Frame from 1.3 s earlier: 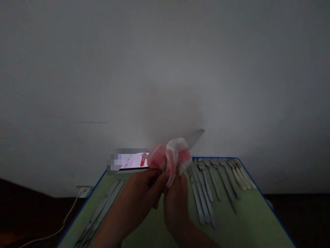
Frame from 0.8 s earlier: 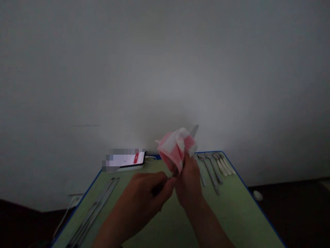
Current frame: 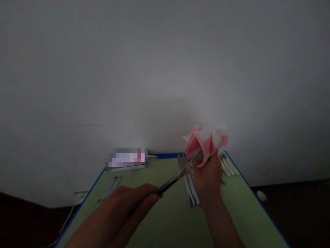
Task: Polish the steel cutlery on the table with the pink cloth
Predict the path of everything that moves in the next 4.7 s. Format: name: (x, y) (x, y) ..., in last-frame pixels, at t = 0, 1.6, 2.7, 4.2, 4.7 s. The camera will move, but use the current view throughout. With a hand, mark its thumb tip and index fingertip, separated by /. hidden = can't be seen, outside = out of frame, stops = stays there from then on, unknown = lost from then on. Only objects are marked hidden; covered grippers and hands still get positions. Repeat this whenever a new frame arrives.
pink and white striped cloth: (205, 143) hidden (178, 152) (202, 145) (188, 148)
steel table knife: (180, 174) (177, 165) (180, 165) (179, 161) (177, 166)
left hand: (153, 201)/(156, 202) (165, 187)/(167, 196) (161, 195)/(167, 201) (155, 174)/(151, 187) (162, 182)/(156, 194)

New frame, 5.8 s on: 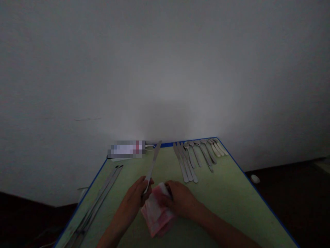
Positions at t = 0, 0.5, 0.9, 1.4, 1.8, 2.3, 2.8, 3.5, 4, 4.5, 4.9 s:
pink and white striped cloth: (158, 211) (160, 204) (160, 204) (160, 204) (160, 204) (160, 204) (160, 204) (160, 204) (160, 204) (142, 191) (154, 186)
steel table knife: (152, 169) (174, 167) (173, 169) (176, 166) (177, 165) stops
steel table knife: (101, 203) (101, 203) (101, 203) (101, 203) (101, 203) (101, 203) (101, 203) (101, 203) (108, 199) (124, 195) (135, 193)
left hand: (151, 180)/(152, 185) (180, 172)/(179, 180) (178, 176)/(172, 187) (176, 168)/(174, 157) (179, 166)/(180, 156) (182, 168)/(181, 156) (174, 165)/(175, 156) (126, 171)/(124, 170) (129, 179)/(131, 173) unknown
right hand: (167, 192)/(165, 185) (192, 172)/(188, 166) (192, 174)/(187, 170) (188, 174)/(185, 166) (189, 173)/(187, 165) (188, 174)/(186, 164) (187, 175)/(183, 166) (151, 189)/(149, 184) (154, 187)/(151, 184) (151, 190)/(153, 176) (163, 179)/(163, 173)

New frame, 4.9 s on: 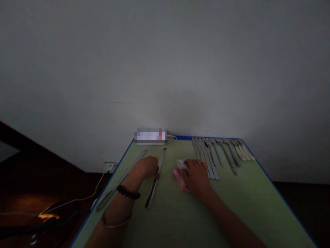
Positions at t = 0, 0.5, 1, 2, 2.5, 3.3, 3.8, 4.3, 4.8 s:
pink and white striped cloth: (180, 175) (210, 152) (211, 152) (222, 125) (211, 127) (209, 127) (230, 126) (240, 130) (227, 130)
steel table knife: (156, 177) (174, 169) (179, 150) (203, 133) (205, 142) (214, 138) (215, 145) stops
left hand: (157, 178)/(155, 171) (167, 175)/(167, 173) (180, 151)/(174, 152) (199, 140)/(188, 143) (203, 152)/(200, 163) (200, 147)/(193, 149) (199, 159)/(197, 164) (195, 170)/(190, 170) (204, 160)/(197, 173)
right hand: (184, 170)/(184, 164) (209, 142)/(204, 134) (211, 137)/(207, 139) (229, 124)/(220, 123) (211, 131)/(206, 132) (214, 132)/(205, 134) (243, 129)/(225, 124) (237, 128)/(233, 135) (227, 130)/(219, 133)

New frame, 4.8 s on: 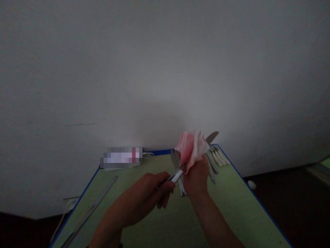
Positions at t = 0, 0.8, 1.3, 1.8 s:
pink and white striped cloth: (192, 149) (197, 143) (172, 151) hidden
steel table knife: (185, 167) (180, 167) (176, 159) (173, 162)
left hand: (174, 186)/(167, 203) (165, 183)/(158, 199) (174, 173)/(172, 184) (169, 177)/(162, 191)
right hand: (195, 147)/(189, 150) (206, 139)/(196, 138) (179, 151)/(173, 150) unknown

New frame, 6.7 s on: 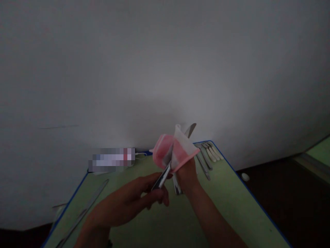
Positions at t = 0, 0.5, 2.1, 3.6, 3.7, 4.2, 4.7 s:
pink and white striped cloth: hidden (158, 152) hidden (199, 135) (196, 137) (166, 149) (157, 187)
steel table knife: (171, 165) (169, 154) (176, 159) (177, 166) (176, 165) (173, 152) (152, 173)
left hand: (163, 192)/(172, 187) (166, 180)/(165, 191) (161, 173)/(160, 190) (155, 198)/(149, 213) (157, 196)/(151, 211) (153, 175)/(153, 183) (142, 164)/(143, 156)

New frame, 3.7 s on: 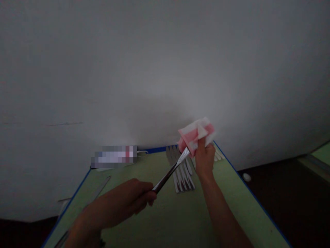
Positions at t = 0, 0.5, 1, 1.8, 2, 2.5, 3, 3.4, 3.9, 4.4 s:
pink and white striped cloth: (196, 136) (166, 148) (157, 184) (165, 191) (167, 191) (164, 189) (167, 192) (165, 192) (184, 185) (172, 187)
steel table knife: (177, 164) (173, 150) (152, 171) (167, 171) (161, 171) (158, 168) (170, 172) (181, 176) (150, 163) (160, 165)
left hand: (157, 194)/(151, 208) (154, 173)/(153, 181) (143, 161)/(144, 154) (156, 166)/(158, 157) (150, 163)/(150, 161) (149, 161)/(148, 162) (155, 166)/(153, 170) (158, 165)/(158, 169) (118, 155)/(119, 157) (141, 156)/(138, 161)
right hand: (201, 136)/(196, 152) (171, 148)/(167, 157) (158, 178)/(161, 183) (162, 176)/(161, 177) (165, 177)/(163, 180) (162, 169)/(160, 173) (162, 172)/(165, 178) (159, 172)/(163, 176) (176, 169)/(178, 176) (166, 167)/(171, 175)

